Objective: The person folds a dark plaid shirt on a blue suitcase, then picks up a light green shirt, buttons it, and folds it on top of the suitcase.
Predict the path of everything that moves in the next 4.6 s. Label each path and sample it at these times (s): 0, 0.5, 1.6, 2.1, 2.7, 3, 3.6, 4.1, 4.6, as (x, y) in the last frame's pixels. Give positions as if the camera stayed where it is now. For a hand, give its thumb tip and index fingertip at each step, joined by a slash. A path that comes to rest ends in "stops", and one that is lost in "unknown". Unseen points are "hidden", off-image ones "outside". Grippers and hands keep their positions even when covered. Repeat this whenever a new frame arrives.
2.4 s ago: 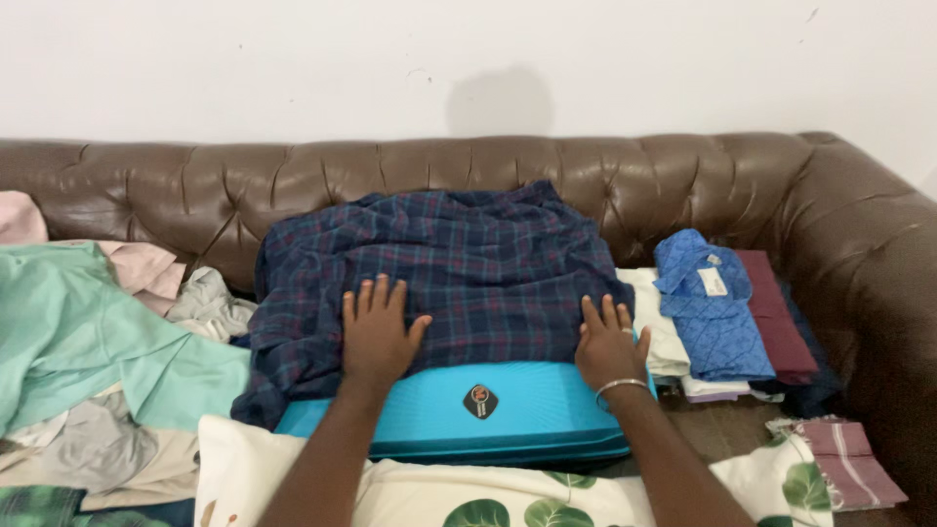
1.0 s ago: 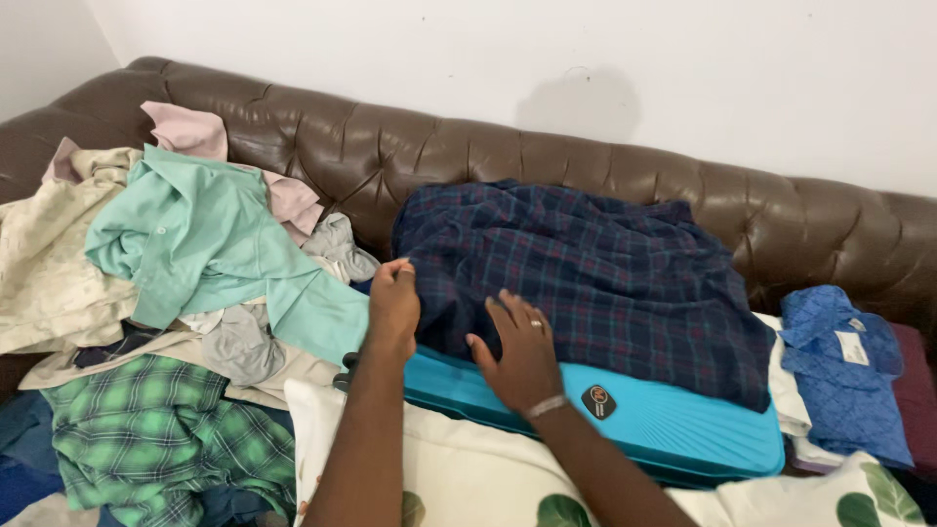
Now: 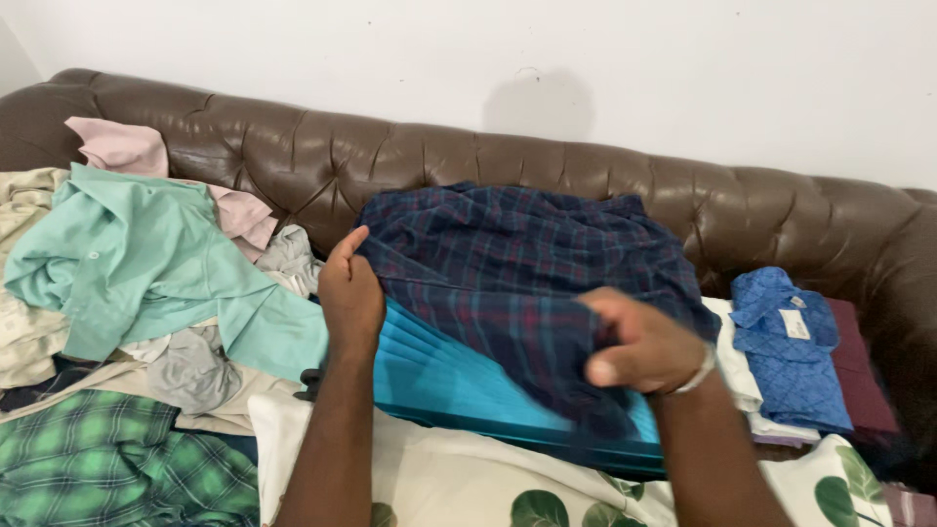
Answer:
dark navy plaid shirt: (527, 285) (535, 288) (556, 294) (549, 295) (545, 280) (553, 295) (563, 278) (564, 284) (555, 288)
left hand: (355, 255)/(364, 228) (389, 305)/(387, 277) (458, 287)/(466, 253) (445, 258)/(440, 256) (490, 284)/(479, 257) (471, 312)/(435, 298) (471, 319)/(459, 301) (470, 325)/(456, 308) (499, 334)/(475, 323)
right hand: (601, 374)/(562, 357) (680, 346)/(688, 353) (695, 360)/(699, 346) (696, 349)/(694, 336) (694, 323)/(713, 321) (719, 370)/(745, 385) (750, 358)/(749, 359) (743, 343)/(740, 334) (712, 356)/(716, 354)

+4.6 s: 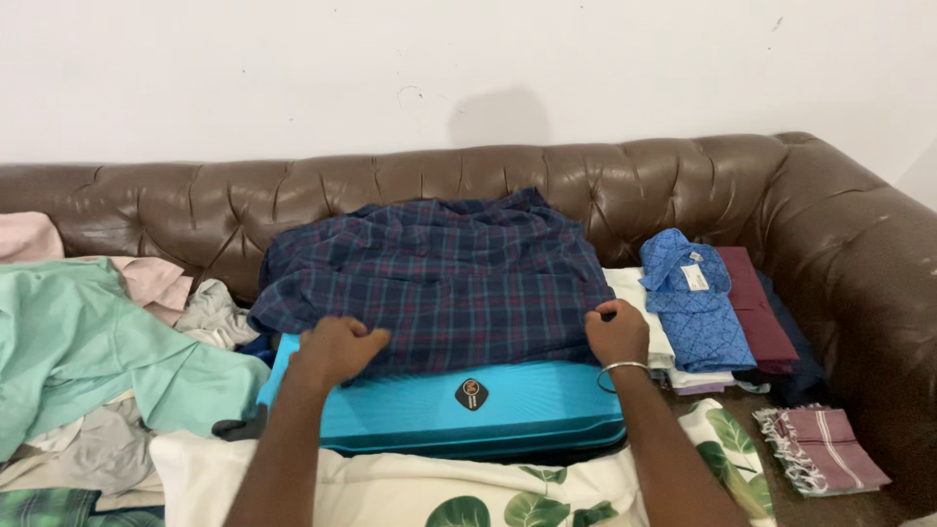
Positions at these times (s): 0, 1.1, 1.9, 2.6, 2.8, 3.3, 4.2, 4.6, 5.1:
dark navy plaid shirt: (436, 284) (443, 279) (435, 278) (435, 314) (430, 299) (434, 291) (429, 301) stops
left hand: (381, 338)/(362, 333) (398, 290)/(386, 277) (365, 349)/(371, 331) (370, 382)/(361, 376) (361, 289)/(342, 295) (364, 312)/(350, 312) (448, 329)/(423, 296) (434, 336)/(404, 302) (392, 324)/(376, 301)
right hand: (595, 313)/(601, 311) (595, 318)/(601, 308) (580, 337)/(577, 324) (622, 348)/(605, 346) (590, 298)/(580, 280) (602, 307)/(609, 296) (627, 323)/(622, 286) (630, 296)/(636, 293) (591, 255)/(603, 264)

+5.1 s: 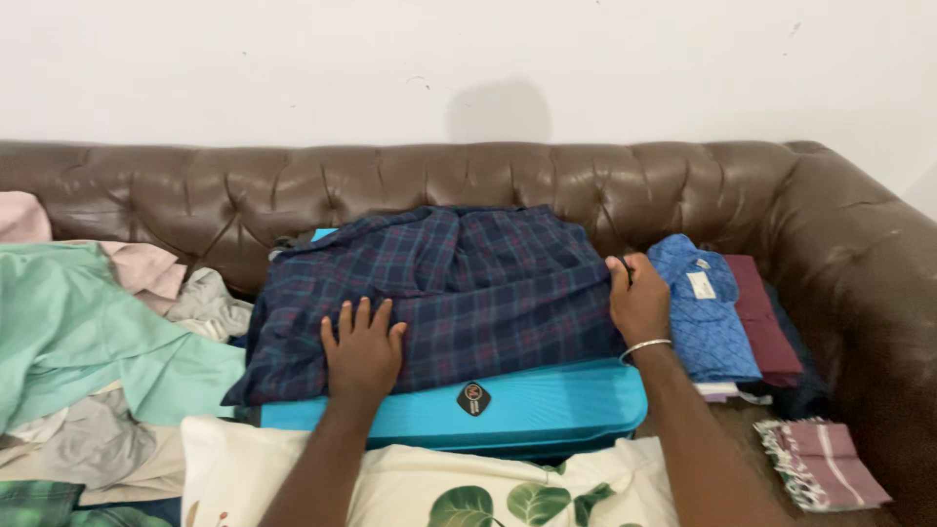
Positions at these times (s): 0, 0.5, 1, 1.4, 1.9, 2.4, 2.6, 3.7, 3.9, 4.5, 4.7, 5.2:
left hand: (400, 326)/(383, 300) (364, 310)/(352, 308) (290, 324)/(262, 355) (261, 323)/(235, 357) (373, 304)/(363, 295) (400, 301)/(384, 300) (401, 301)/(384, 296) (417, 313)/(397, 292) (416, 310)/(397, 294) (405, 299)/(394, 283) (465, 323)/(441, 292) (398, 318)/(358, 280)
right hand: (609, 264)/(619, 273) (479, 316)/(480, 291) (468, 338)/(474, 305) (471, 344)/(480, 308) (474, 346)/(485, 307) (600, 309)/(628, 316) (615, 347)/(653, 347) (602, 275)/(610, 286) (601, 278)/(608, 282) (509, 320)/(526, 287) (508, 318)/(526, 285) (558, 307)/(585, 278)

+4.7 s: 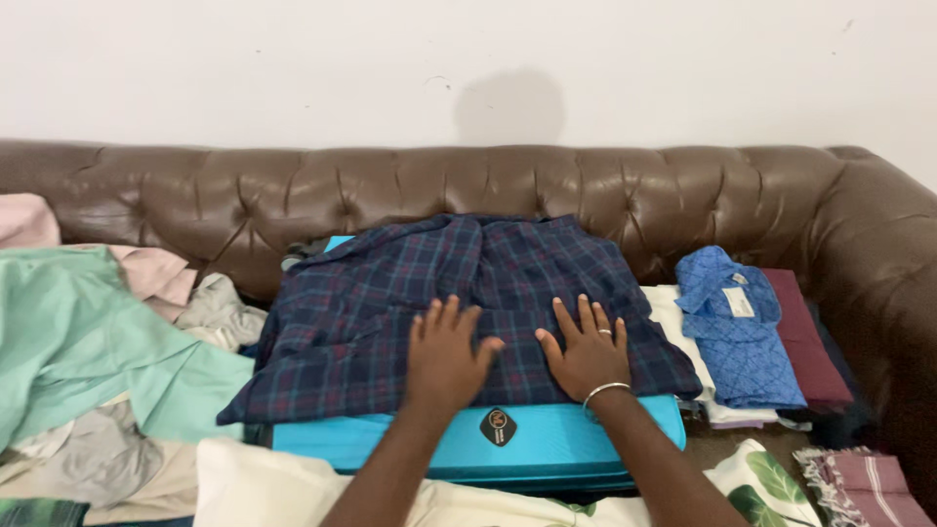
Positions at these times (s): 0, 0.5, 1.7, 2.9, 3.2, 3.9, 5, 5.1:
dark navy plaid shirt: (461, 316) (460, 317) (466, 343) (465, 335) (456, 332) stops
left hand: (498, 341)/(472, 306) (427, 333)/(386, 292) (421, 333)/(398, 290) (447, 290)/(390, 256) (444, 289)/(386, 256) (425, 285)/(389, 268) (376, 261)/(356, 254) (380, 266)/(364, 257)
right hand: (541, 334)/(560, 299) (595, 324)/(624, 294) (548, 349)/(564, 311) (502, 271)/(544, 241) (517, 280)/(548, 249) (653, 324)/(666, 343) (510, 347)/(531, 309) (511, 349)/(532, 308)

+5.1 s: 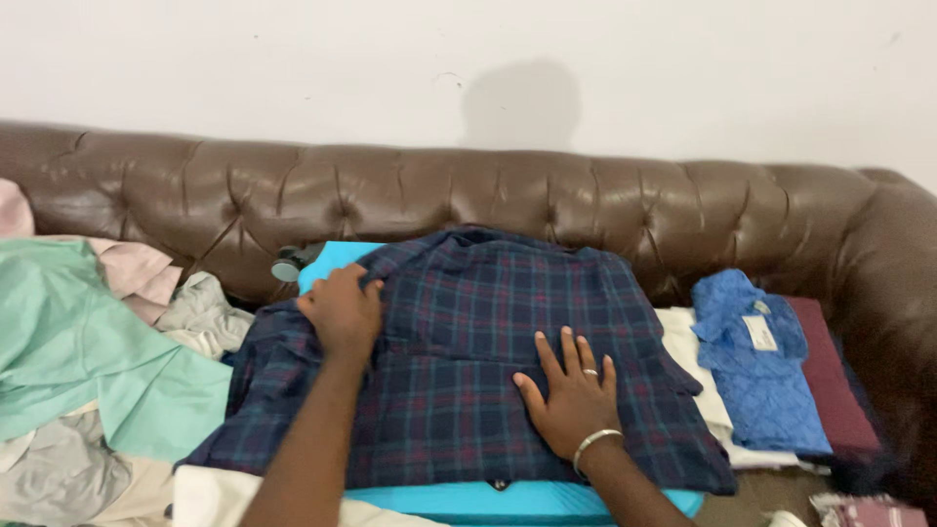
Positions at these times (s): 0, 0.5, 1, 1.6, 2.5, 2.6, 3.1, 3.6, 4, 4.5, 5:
dark navy plaid shirt: (461, 363) (426, 385) (444, 372) (447, 370) (493, 372) (488, 365) (481, 343) (489, 360) (477, 364) (501, 359) (508, 355)
left hand: (380, 284)/(363, 274) (370, 298)/(376, 282) (356, 288)/(361, 273) (343, 288)/(344, 266) (358, 287)/(354, 273) (355, 267)/(349, 256) (313, 230)/(306, 223) (286, 271)/(277, 276) (335, 240)/(318, 242) (407, 259)/(398, 243) (406, 232)/(409, 223)
right hand: (521, 382)/(544, 336) (410, 308)/(397, 275) (484, 255)/(483, 220) (630, 160)/(651, 148) (571, 277)/(594, 254) (590, 250)/(604, 239) (653, 192)/(640, 189) (661, 275)/(645, 273) (625, 253)/(649, 267) (628, 258)/(627, 244) (659, 279)/(663, 262)

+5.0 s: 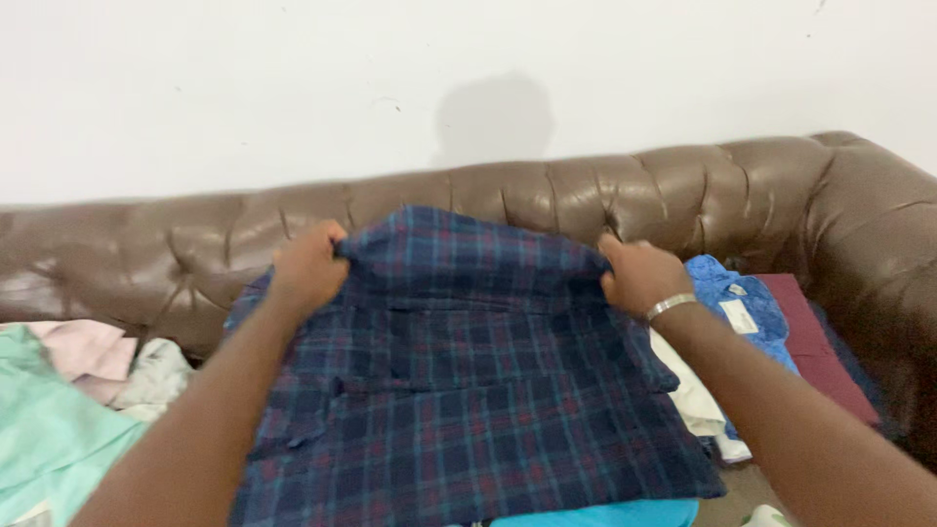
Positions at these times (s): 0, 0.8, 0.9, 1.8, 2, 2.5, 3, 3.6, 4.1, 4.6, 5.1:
dark navy plaid shirt: (461, 373) (441, 408) (439, 408) (449, 427) (466, 416) (460, 403) (469, 399) (469, 395) (470, 403) (430, 412) (421, 417)
left hand: (342, 257)/(344, 247) (399, 351)/(368, 332) (388, 345)/(365, 329) (382, 369)/(365, 354) (441, 380)/(422, 321) (438, 384)/(410, 329) (443, 384)/(417, 326) (614, 416)/(591, 344) (654, 418)/(620, 370) (521, 357)/(505, 355) (545, 389)/(507, 355)
right hand: (607, 275)/(610, 256) (563, 348)/(571, 334) (570, 346)/(574, 340) (625, 334)/(644, 327) (641, 308)/(649, 302) (674, 302)/(655, 313) (684, 329)/(675, 328) (704, 339)/(665, 346) (658, 350)/(658, 337) (587, 390)/(588, 369) (635, 432)/(689, 453)

